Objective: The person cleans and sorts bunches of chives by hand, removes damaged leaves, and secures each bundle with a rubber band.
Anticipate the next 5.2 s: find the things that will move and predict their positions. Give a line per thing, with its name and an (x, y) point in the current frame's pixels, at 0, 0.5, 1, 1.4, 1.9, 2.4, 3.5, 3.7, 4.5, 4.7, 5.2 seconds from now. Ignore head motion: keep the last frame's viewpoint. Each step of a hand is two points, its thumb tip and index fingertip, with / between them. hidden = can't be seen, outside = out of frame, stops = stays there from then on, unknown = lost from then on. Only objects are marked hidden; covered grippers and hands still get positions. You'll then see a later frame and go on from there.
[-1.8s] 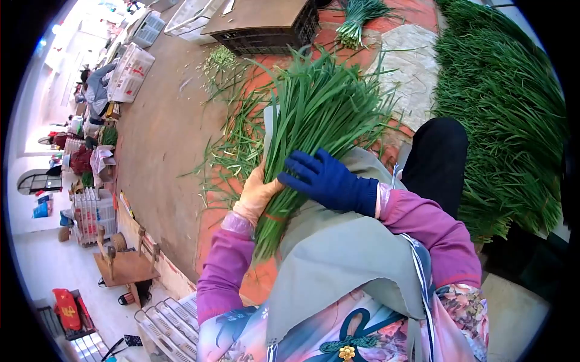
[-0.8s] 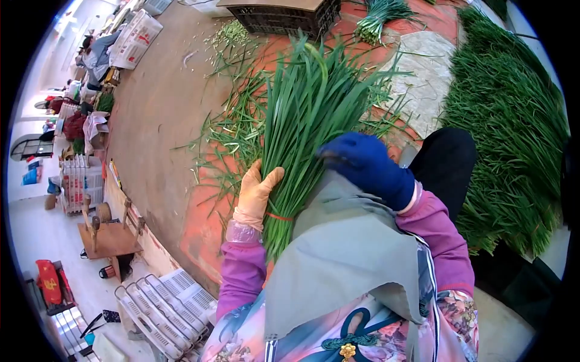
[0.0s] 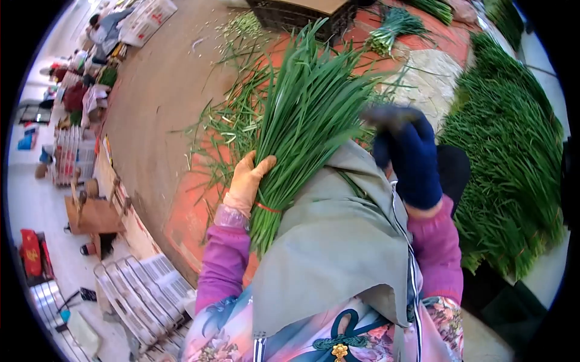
bunch of green chives tied with a red rubber band: (297, 131) (295, 135) (307, 134) (299, 142) (296, 136) (312, 125) (293, 126) (289, 130) (293, 130) (294, 129) (310, 131)
left hand: (272, 157)/(272, 150) (266, 145)/(260, 146) (289, 148)/(279, 142) (264, 140)/(278, 138) (252, 142)/(268, 141) (286, 132)/(282, 128) (260, 133)/(259, 131) (262, 133)/(256, 132) (272, 139)/(270, 133) (275, 141)/(274, 135) (292, 138)/(291, 131)
right hand: (396, 118)/(377, 118) (380, 224)/(362, 218) (296, 197)/(302, 188) (289, 229)/(294, 221) (276, 234)/(276, 224) (283, 197)/(274, 184) (294, 175)/(288, 161) (298, 179)/(289, 167) (299, 149)/(308, 128) (296, 149)/(304, 139) (327, 133)/(334, 129)

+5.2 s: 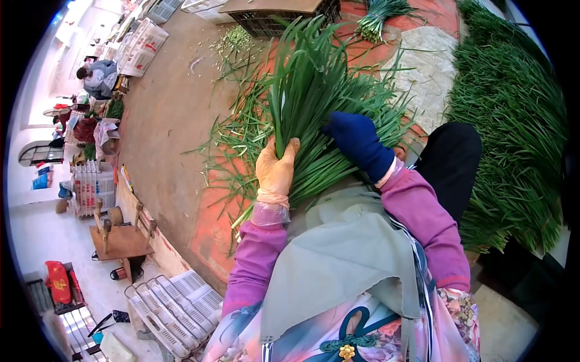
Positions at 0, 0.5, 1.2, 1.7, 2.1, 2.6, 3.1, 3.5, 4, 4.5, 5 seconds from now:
bunch of green chives tied with a red rubber band: (308, 131) (313, 136) (294, 129) (310, 125) (305, 128) (297, 130) (296, 135) (298, 129) (314, 136) (314, 137) (309, 134)
left hand: (292, 141)/(290, 135) (293, 167)/(259, 131) (274, 143)/(272, 126) (289, 133)/(284, 126) (280, 138)/(276, 133) (277, 146)/(272, 138) (270, 146)/(266, 145) (269, 148)/(269, 141) (286, 156)/(283, 145) (283, 153)/(281, 143) (290, 194)/(256, 146)
right hand: (326, 131)/(332, 126) (390, 95)/(396, 67) (377, 122)/(373, 110) (306, 207)/(292, 197) (315, 161)/(308, 150) (307, 180)/(292, 160) (303, 192)/(298, 163) (305, 188)/(295, 162) (392, 55)/(375, 17) (445, 31)/(425, 27) (444, 107)/(439, 92)

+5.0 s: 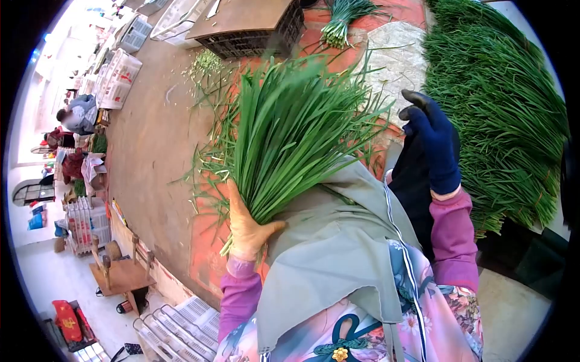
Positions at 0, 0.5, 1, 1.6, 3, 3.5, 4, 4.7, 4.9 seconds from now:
bunch of green chives tied with a red rubber band: (279, 158) (262, 155) (270, 148) (269, 155) (279, 154) (267, 159) (270, 155) (273, 156) (275, 155)
left hand: (270, 218)/(230, 179) (246, 185)/(243, 169) (257, 172)/(254, 164) (259, 176)/(253, 167) (269, 161)/(243, 137) (240, 156)/(240, 154) (248, 160)/(249, 155) stops
right hand: (411, 112)/(404, 95) (388, 134)/(380, 126) (291, 175)/(280, 165) (284, 154)/(282, 145) (294, 247)/(275, 229) (295, 187)/(281, 177) (295, 189)/(278, 172) (312, 106)/(307, 90) (305, 120)/(299, 103)

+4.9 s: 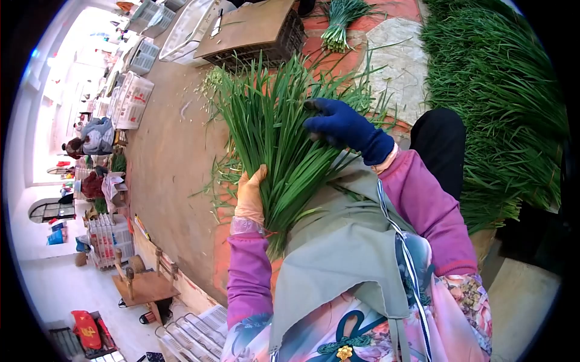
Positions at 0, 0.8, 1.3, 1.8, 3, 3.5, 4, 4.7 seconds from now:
bunch of green chives tied with a red rubber band: (285, 158) (291, 154) (294, 150) (296, 141) (305, 139) (303, 142) stops
left hand: (261, 167)/(264, 160) (272, 163)/(273, 157) (276, 164)/(275, 157) (281, 162)/(280, 156) (286, 160)/(284, 153) (282, 159)/(281, 154) (282, 157)/(280, 151) (287, 149)/(285, 146)
right hand: (307, 122)/(302, 108) (331, 74)/(332, 51) (337, 98)/(330, 89) (329, 121)/(323, 114) (356, 87)/(342, 68) (368, 49)/(365, 63) (346, 100)/(332, 70) (305, 122)/(290, 97)

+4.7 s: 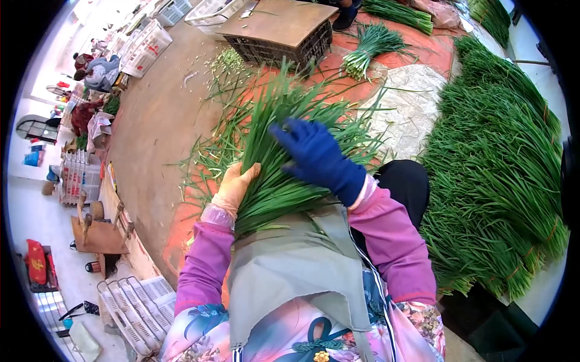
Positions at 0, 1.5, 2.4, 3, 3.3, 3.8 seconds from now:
left hand: (261, 166)/(261, 161) (245, 171)/(247, 166) (250, 172)/(253, 165) (251, 173)/(253, 165) (254, 176)/(256, 167) (256, 175)/(259, 165)
right hand: (284, 151)/(278, 124) (370, 100)/(374, 89) (320, 131)/(309, 126) (347, 104)/(350, 92) (343, 116)/(343, 106) (340, 133)/(337, 120)

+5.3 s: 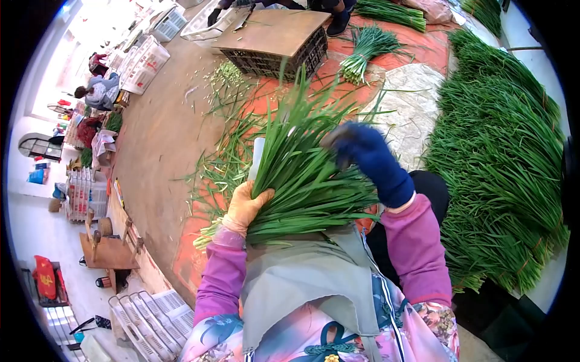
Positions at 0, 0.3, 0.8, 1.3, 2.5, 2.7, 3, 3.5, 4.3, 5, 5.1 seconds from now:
bunch of green chives tied with a red rubber band: (292, 183) (295, 180) (299, 181) (273, 176) (270, 175) (274, 178) (293, 181) (294, 182) (244, 167) (278, 163) (279, 165)
left hand: (271, 192)/(270, 186) (274, 194)/(273, 190) (278, 194)/(276, 188) (256, 184)/(252, 168) (244, 172)/(246, 170) (257, 175)/(257, 171) (278, 180)/(275, 170) (279, 184)/(274, 171) (221, 208)/(230, 190) (255, 171)/(259, 164) (252, 171)/(256, 165)
right hand: (335, 146)/(328, 144) (325, 131)/(325, 109) (329, 125)/(327, 101) (328, 166)/(330, 141) (308, 215)/(283, 202) (311, 191)/(299, 171) (306, 162)/(299, 139) (315, 133)/(313, 135) (375, 115)/(376, 97) (290, 194)/(267, 166) (290, 190)/(269, 163)

